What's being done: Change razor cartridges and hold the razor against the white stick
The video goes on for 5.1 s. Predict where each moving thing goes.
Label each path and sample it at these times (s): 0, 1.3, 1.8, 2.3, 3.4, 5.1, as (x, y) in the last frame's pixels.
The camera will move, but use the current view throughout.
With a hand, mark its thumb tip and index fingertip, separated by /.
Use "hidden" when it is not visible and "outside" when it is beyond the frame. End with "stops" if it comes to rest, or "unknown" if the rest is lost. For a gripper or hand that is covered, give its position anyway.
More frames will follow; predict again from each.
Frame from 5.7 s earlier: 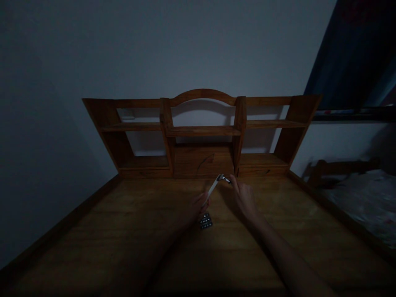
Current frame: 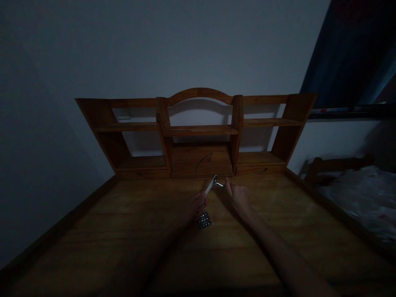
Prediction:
silver and black razor handle: (222, 186) (228, 180) (229, 181) (228, 183) (230, 182) (227, 185)
white stick with dark tip: (209, 188) (212, 189) (213, 186) (204, 180) (190, 194) (185, 198)
left hand: (205, 192)/(207, 204) (206, 194)/(208, 205) (207, 194)/(208, 201) (200, 189)/(202, 192) (193, 206)/(197, 208) (200, 214)/(202, 212)
right hand: (232, 192)/(226, 178) (236, 184)/(233, 176) (232, 177)/(232, 189) (228, 178)/(231, 192) (231, 178)/(233, 191) (229, 182)/(230, 193)

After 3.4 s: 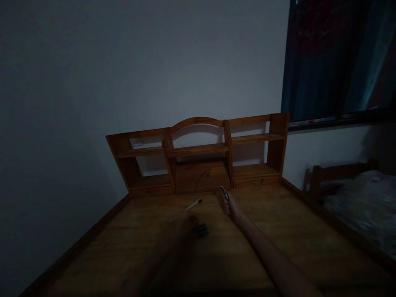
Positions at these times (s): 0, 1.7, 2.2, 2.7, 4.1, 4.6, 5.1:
silver and black razor handle: (225, 194) (223, 197) (223, 197) (224, 197) hidden (222, 198) (216, 198)
small dark razor cartridge: hidden hidden hidden hidden hidden (202, 219) (205, 199)
left hand: (193, 218)/(196, 220) (199, 226)/(201, 224) (203, 222)/(203, 223) (204, 225)/(203, 223) (198, 218)/(202, 220) (198, 216)/(200, 218) (206, 201)/(205, 200)

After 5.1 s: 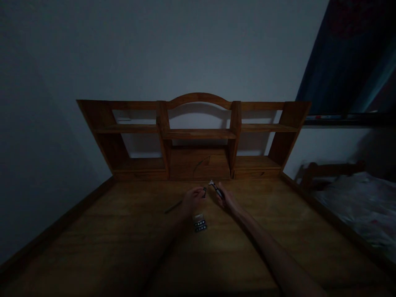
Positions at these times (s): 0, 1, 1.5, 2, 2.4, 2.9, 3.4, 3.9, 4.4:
left hand: (206, 192)/(204, 191) (205, 193)/(204, 191) (205, 199)/(204, 192) (206, 200)/(207, 193) (206, 198)/(208, 192) stops
right hand: (219, 184)/(220, 199) (217, 191)/(216, 195) (214, 195)/(216, 200) stops

